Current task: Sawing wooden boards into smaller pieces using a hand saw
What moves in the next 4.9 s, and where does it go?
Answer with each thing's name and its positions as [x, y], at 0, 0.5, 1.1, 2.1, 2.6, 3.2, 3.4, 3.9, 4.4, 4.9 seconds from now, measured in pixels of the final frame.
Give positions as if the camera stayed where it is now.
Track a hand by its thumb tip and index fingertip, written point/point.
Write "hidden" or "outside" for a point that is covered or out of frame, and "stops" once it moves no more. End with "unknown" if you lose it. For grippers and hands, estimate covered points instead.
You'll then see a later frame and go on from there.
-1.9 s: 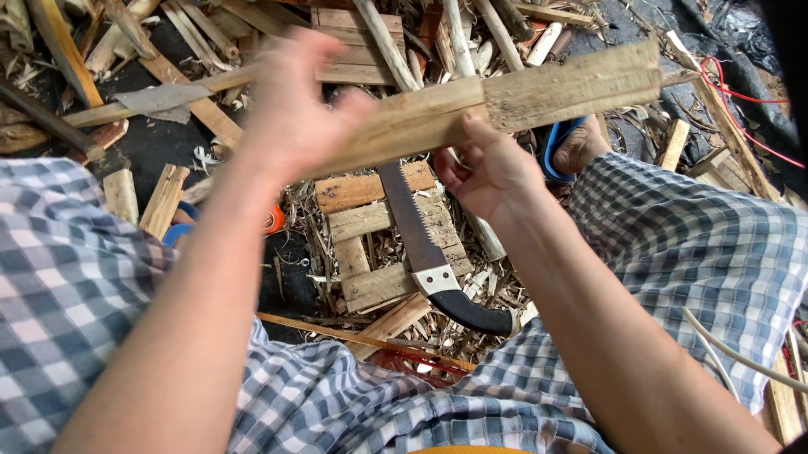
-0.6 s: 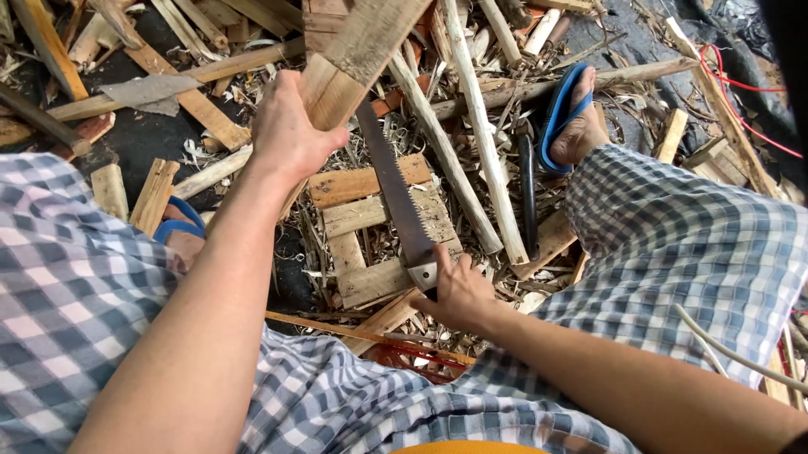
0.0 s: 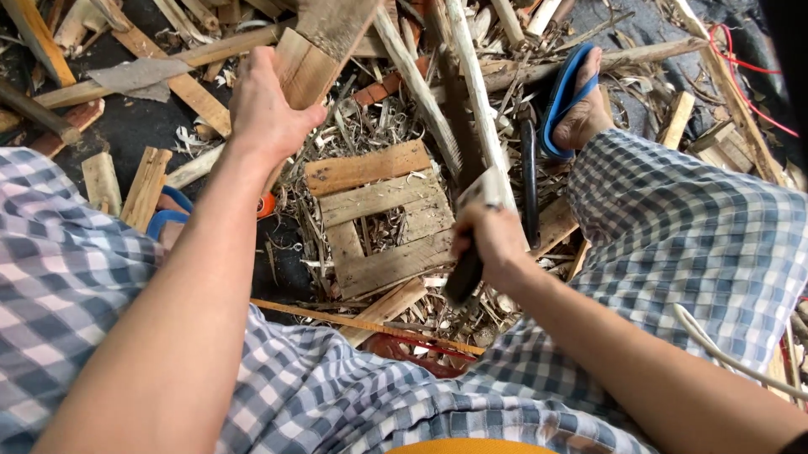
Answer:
long flat wooden board: [297, 81] [308, 170] [314, 174] [312, 173] [313, 172] [313, 172] [314, 172] [309, 172] [314, 170] [315, 179]
hand saw with black handle: [471, 161] [410, 183] [395, 195] [400, 192] [402, 194] [401, 195] [404, 194] [399, 191] [401, 198] [389, 183]
left hand: [322, 111]/[280, 65] [326, 197]/[306, 156] [335, 191]/[315, 158] [333, 200]/[313, 161] [333, 200]/[314, 157] [344, 195]/[313, 147] [337, 188]/[312, 159] [328, 200]/[312, 173] stops
right hand: [460, 221]/[462, 214] [423, 248]/[415, 234] [409, 257]/[409, 234] [421, 258]/[420, 232] [417, 261]/[415, 248] [415, 263]/[417, 258] [419, 262]/[418, 249] [429, 254]/[418, 228] [429, 259]/[413, 229] [411, 244]/[406, 219]

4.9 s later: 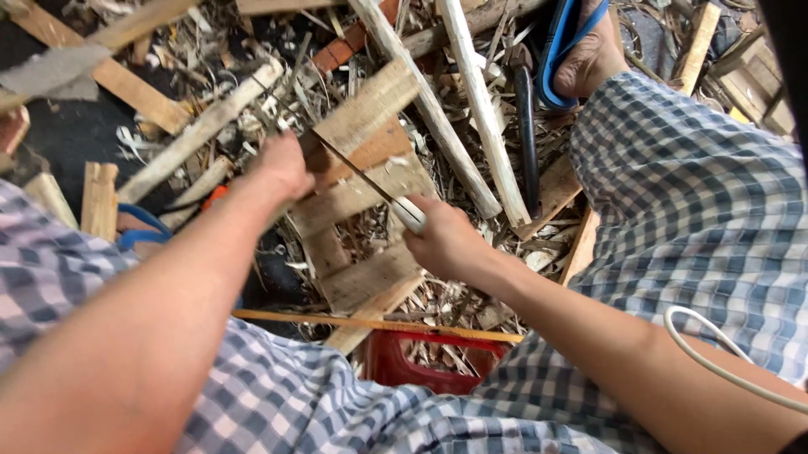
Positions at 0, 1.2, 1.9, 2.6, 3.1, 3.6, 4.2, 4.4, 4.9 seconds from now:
hand saw with black handle: [369, 183] [386, 205] [352, 184] [366, 188] [385, 213] [397, 203] [391, 222] [377, 206] [356, 177]
right hand: [402, 239]/[395, 208] [430, 265]/[412, 230] [388, 243]/[379, 213] [395, 250]/[389, 228] [434, 281]/[408, 245] [445, 270]/[431, 242] [435, 279]/[416, 239] [425, 268]/[404, 229] [398, 236]/[385, 208]

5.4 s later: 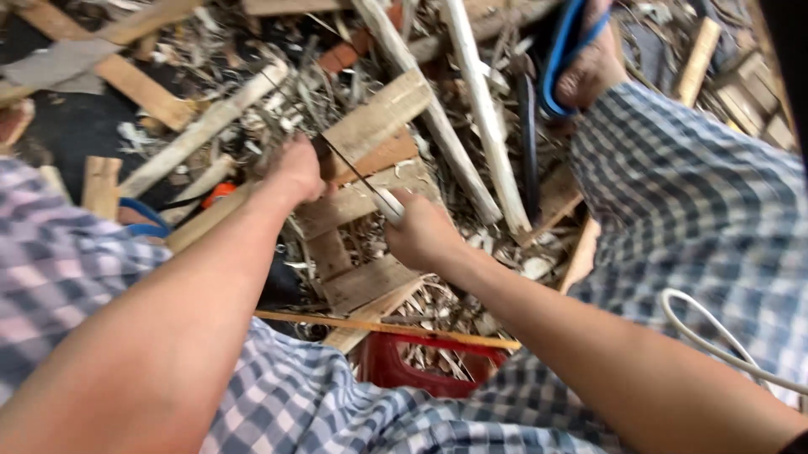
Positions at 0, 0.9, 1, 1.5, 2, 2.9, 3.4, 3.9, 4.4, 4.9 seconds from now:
hand saw with black handle: [357, 173] [398, 205] [369, 179] [381, 194] [386, 206] [348, 155] [351, 167] [368, 189] [391, 213] [379, 190]
left hand: [312, 184]/[294, 143] [314, 180]/[295, 135] [320, 185]/[302, 144] [317, 189]/[299, 146] [312, 191]/[292, 147] [323, 179]/[311, 150] [321, 190]/[303, 155] [310, 177]/[303, 147] [305, 175]/[294, 145] [323, 188]/[299, 138]
right hand: [389, 234]/[386, 208] [427, 266]/[420, 248] [401, 244]/[396, 207] [411, 261]/[412, 228] [418, 267]/[414, 250] [373, 216]/[372, 191] [375, 223]/[377, 204] [388, 251]/[388, 225] [424, 278]/[418, 242] [417, 254]/[402, 233]

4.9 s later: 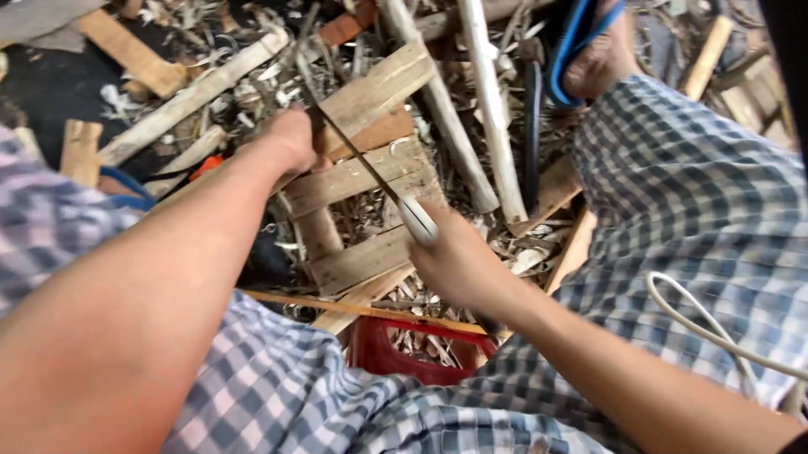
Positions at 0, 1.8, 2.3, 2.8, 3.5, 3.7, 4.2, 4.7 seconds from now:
long flat wooden board: [292, 139] [310, 143] [304, 153] [313, 152] [312, 173] [319, 177] [300, 161] [305, 162]
hand saw with black handle: [379, 178] [339, 120] [361, 141] [358, 137] [385, 148] [400, 175] [394, 187] [389, 193]
left hand: [320, 176]/[294, 124] [296, 153]/[297, 123] [325, 176]/[311, 123] [318, 169]/[300, 117] [340, 186]/[322, 140] [348, 193]/[325, 150] [321, 179]/[309, 134] [330, 173]/[312, 134]
right hand: [419, 244]/[403, 222] [364, 184]/[362, 167] [386, 200]/[385, 171] [384, 198]/[379, 176] [397, 211]/[399, 194] [412, 231]/[411, 216] [414, 242]/[408, 224] [410, 252]/[402, 229]

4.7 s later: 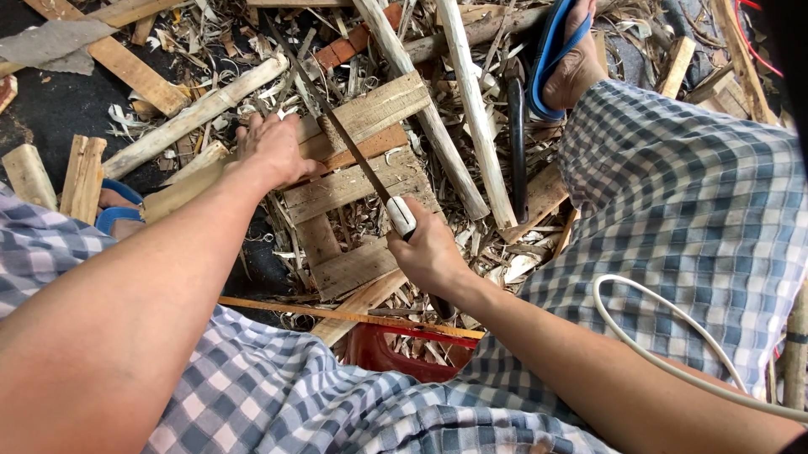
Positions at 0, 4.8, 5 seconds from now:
long flat wooden board: [288, 153] [277, 170] [286, 173]
hand saw with black handle: [371, 177] [369, 206] [380, 203]
left hand: [313, 163]/[295, 124] [268, 130]/[277, 155] [281, 133]/[290, 156]
right hand: [394, 238]/[385, 215] [409, 275]/[401, 235] [421, 276]/[410, 247]

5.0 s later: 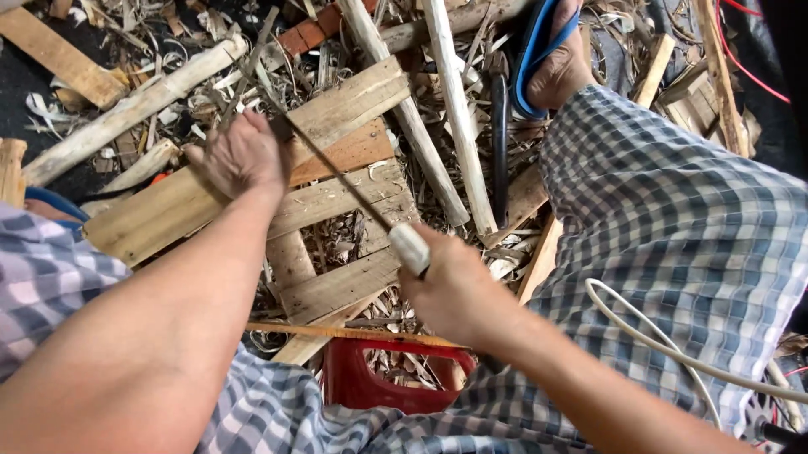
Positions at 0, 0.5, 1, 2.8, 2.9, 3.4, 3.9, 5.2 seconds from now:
long flat wooden board: [250, 160] [265, 155] [273, 156] [240, 167] [245, 170] [232, 162] [233, 152] [249, 152]
hand saw with black handle: [364, 202] [329, 159] [329, 149] [355, 220] [342, 194] [342, 204] [353, 209] [327, 167]
left hand: [245, 116]/[255, 141] [264, 109]/[266, 135] [266, 112]/[276, 134] [236, 116]/[247, 142] [241, 121]/[250, 146] [233, 114]/[250, 143] [227, 101]/[243, 135] [209, 136]/[218, 160]
right hand: [408, 282]/[394, 249] [357, 226]/[351, 200] [344, 216]/[344, 190] [386, 293]/[371, 247] [360, 253]/[358, 222] [370, 268]/[360, 236] [390, 284]/[372, 236] [363, 235]/[349, 201]

